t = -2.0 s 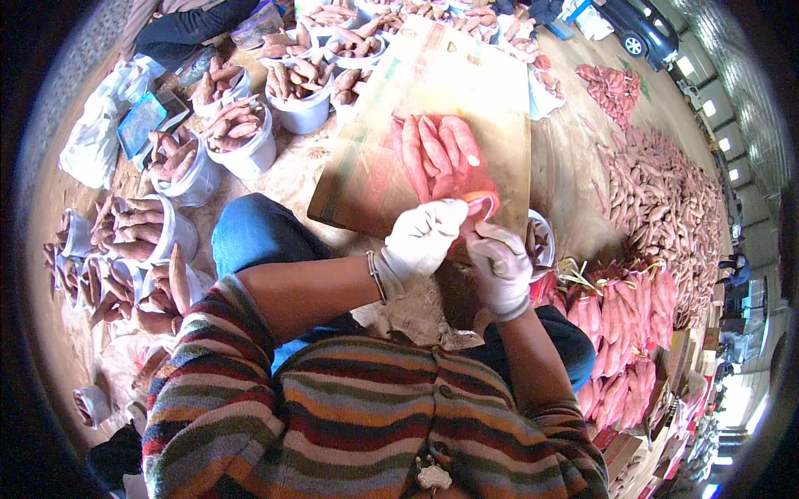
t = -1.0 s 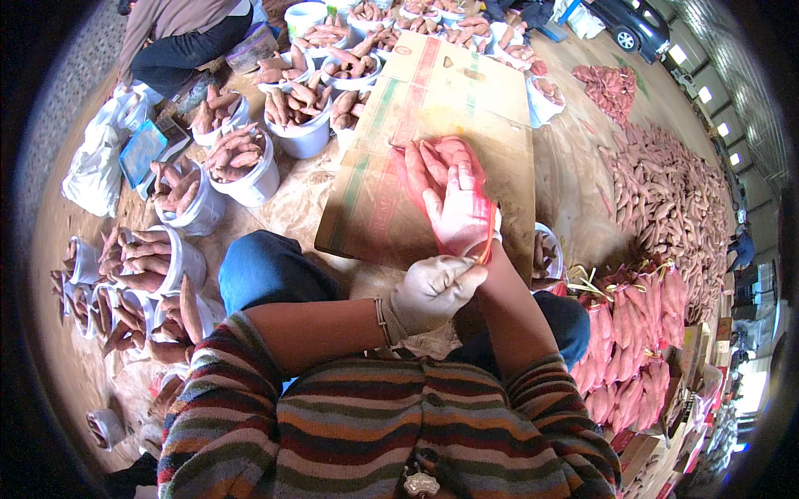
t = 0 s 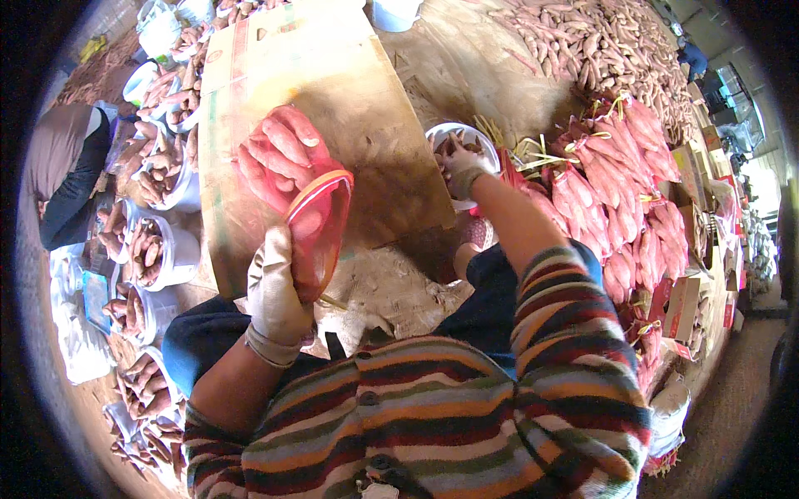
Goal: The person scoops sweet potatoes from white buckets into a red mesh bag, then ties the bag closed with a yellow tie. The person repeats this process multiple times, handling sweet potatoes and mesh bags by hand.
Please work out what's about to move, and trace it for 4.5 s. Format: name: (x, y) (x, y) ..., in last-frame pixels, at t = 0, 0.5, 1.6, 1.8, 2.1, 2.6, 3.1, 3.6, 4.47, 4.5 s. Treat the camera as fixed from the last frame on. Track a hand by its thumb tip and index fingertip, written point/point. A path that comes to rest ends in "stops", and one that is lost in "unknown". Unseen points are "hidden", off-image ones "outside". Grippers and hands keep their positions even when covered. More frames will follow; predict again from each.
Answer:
red mesh bag: (297, 181) (276, 186) (249, 200) (270, 180) (263, 187) (255, 191) (265, 185) (286, 184) (263, 187) (265, 185)
sweet potato: hidden (478, 111) (326, 171) (317, 172) hidden hidden hidden hidden hidden hidden
left hand: (271, 224)/(298, 246) (285, 221)/(320, 220) (316, 239)/(335, 244) (324, 236)/(340, 228) (312, 237)/(326, 243) (325, 256)/(337, 258) (267, 229)/(285, 254) (272, 225)/(292, 263) (322, 229)/(338, 227) (329, 230)/(345, 230)
right hand: (456, 165)/(456, 149) (490, 95)/(502, 102) (313, 175)/(300, 160) (293, 195)/(287, 182) (298, 190)/(277, 179) (266, 150)/(244, 146) (327, 193)/(318, 190) (488, 175)/(494, 161) (371, 215)/(364, 220) (358, 218)/(348, 223)

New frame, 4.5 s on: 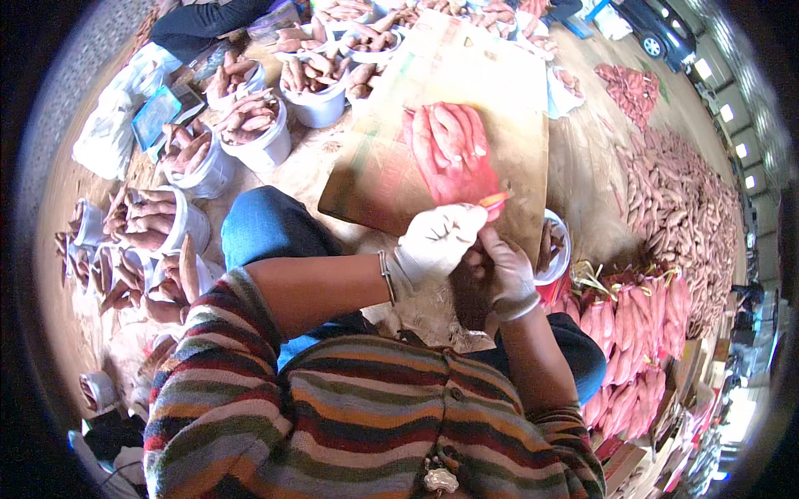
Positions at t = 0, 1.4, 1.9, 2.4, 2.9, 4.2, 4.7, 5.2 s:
red mesh bag: (452, 157) (466, 170) (479, 166) (488, 176) (457, 157) (459, 166) (460, 161) (464, 167)
sweet potato: hidden hidden hidden hidden (576, 238) (480, 181) hidden hidden
left hand: (475, 223)/(482, 231) (453, 215)/(467, 220) (455, 210)/(463, 217) (464, 203)/(475, 214) (466, 212)/(478, 223) (499, 249)/(505, 248) (503, 228)/(505, 251) (497, 220)/(503, 225)
right hand: (489, 231)/(475, 229) (487, 251)/(501, 236) (529, 224)/(544, 219) (532, 222)/(539, 225) (609, 235)/(598, 240) (502, 218)/(484, 201) (494, 215)/(502, 211) (517, 237)/(527, 227)

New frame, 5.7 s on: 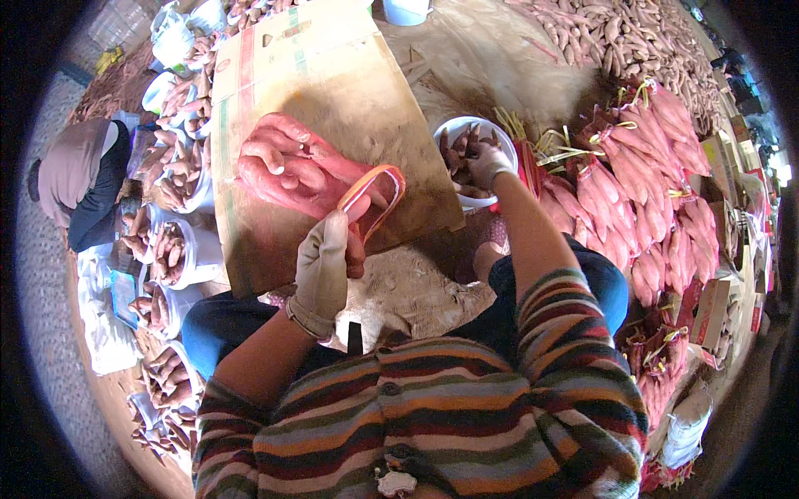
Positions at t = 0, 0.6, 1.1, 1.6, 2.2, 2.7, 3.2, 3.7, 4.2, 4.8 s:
red mesh bag: (310, 172) (299, 176) (287, 179) (281, 179) (286, 172) (299, 166) (303, 163) (306, 165) (306, 166) (293, 172)
sweet potato: (469, 150) (493, 144) (395, 206) (389, 197) (360, 164) (347, 158) hidden hidden hidden hidden
left hand: (336, 214)/(366, 206) (339, 211)/(371, 204) (360, 213)/(383, 199) (356, 217)/(383, 203) (381, 195)/(379, 176) (386, 197)/(393, 183) (371, 187)/(390, 196) (353, 182)/(377, 172) (342, 192)/(369, 188) (346, 185)/(372, 179)
right hand: (467, 168)/(474, 155) (502, 126)/(508, 135) (409, 191)/(383, 196) (396, 190)/(392, 179) (385, 179)/(383, 168) (385, 153)/(380, 151) (404, 146)/(416, 145) (382, 161)/(400, 138) (494, 149)/(499, 149) (557, 140)/(550, 142)

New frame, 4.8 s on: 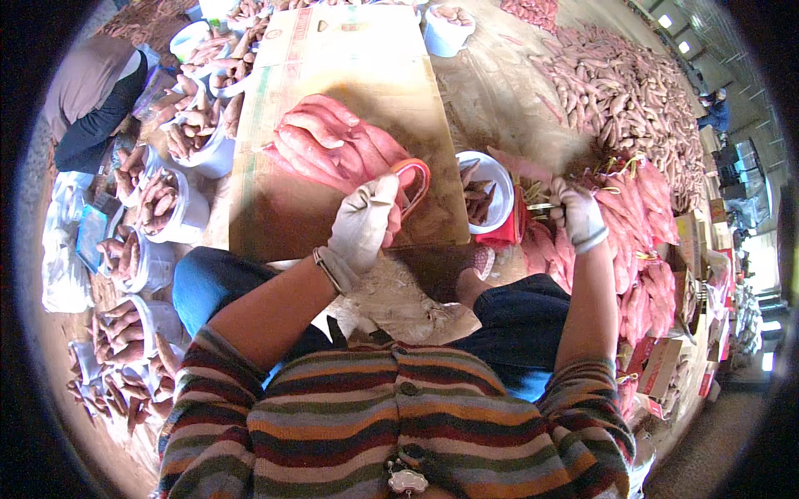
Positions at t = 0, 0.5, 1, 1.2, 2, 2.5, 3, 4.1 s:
red mesh bag: (342, 152) (328, 150) (335, 151) (341, 148) (353, 148) (306, 132) (310, 137) (312, 131)
sweet potato: (524, 167) (420, 187) (432, 212) hidden hidden hidden hidden hidden
left hand: (391, 178)/(409, 180) (395, 159)/(403, 183) (424, 185)/(432, 178) (421, 193)/(431, 182) (372, 158)/(395, 166) (318, 195)/(327, 194) (301, 219)/(296, 200) (346, 192)/(351, 203)
right hand: (556, 189)/(551, 189) (436, 196)/(423, 203) (421, 208)/(405, 204) (425, 164)/(403, 164) (446, 155)/(448, 152) (308, 190)/(351, 134) (341, 180)/(373, 138) (361, 154)/(371, 147)

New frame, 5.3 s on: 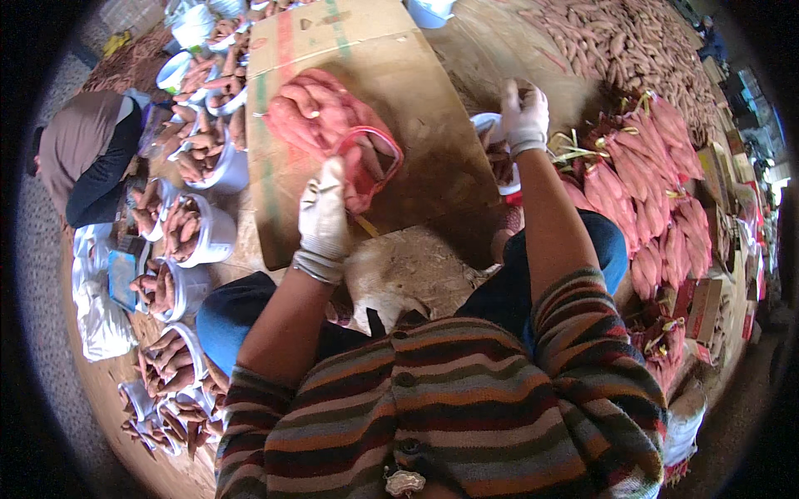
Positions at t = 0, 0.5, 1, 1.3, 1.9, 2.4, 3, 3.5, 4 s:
red mesh bag: (328, 130) (342, 126) (340, 122) (315, 126) (322, 122) (336, 120) (351, 120) (360, 117) (346, 119)
sweet potato: hidden hidden (500, 134) (477, 127) (381, 134) hidden hidden hidden hidden
left hand: (330, 160)/(351, 165) (322, 162)/(344, 156) (338, 156)/(356, 160) (355, 155)/(370, 171) (378, 164)/(386, 162) (397, 167)/(400, 155) (374, 151)/(384, 172) (370, 153)/(373, 180) (372, 155)/(381, 172)
right hand: (502, 91)/(516, 90) (461, 147)/(470, 130) (509, 132)/(497, 131) (510, 148)/(493, 144) (386, 145)/(383, 142) (412, 116)/(428, 116) (506, 105)/(512, 111) (466, 178)/(466, 171) (536, 140)/(538, 149)

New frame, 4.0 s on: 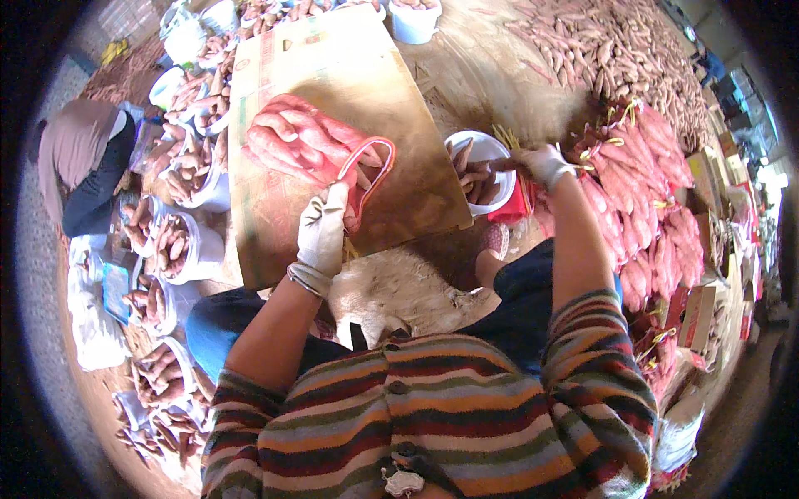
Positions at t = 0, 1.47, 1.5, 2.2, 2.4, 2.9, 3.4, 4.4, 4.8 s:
red mesh bag: (315, 147) (298, 149) (296, 150) (328, 141) (332, 141) (333, 141) (319, 149) (282, 154) (295, 153)
sweet potato: hidden hidden hidden hidden hidden (450, 168) (496, 125) (375, 195) (365, 176)
left hand: (340, 183)/(349, 199) (345, 186)/(357, 191) (344, 187)/(357, 191) (349, 190)/(357, 207) (349, 185)/(354, 206) (346, 184)/(356, 206) (342, 191)/(348, 197) (354, 196)/(355, 195) (360, 200)/(358, 182)
right hand: (514, 157)/(517, 166) (370, 177)/(377, 166) (381, 166)/(384, 157) (445, 166)/(458, 159) (450, 152)/(466, 155) (442, 159)/(453, 162) (518, 110)/(510, 111) (374, 205)/(368, 201) (379, 176)/(359, 195)

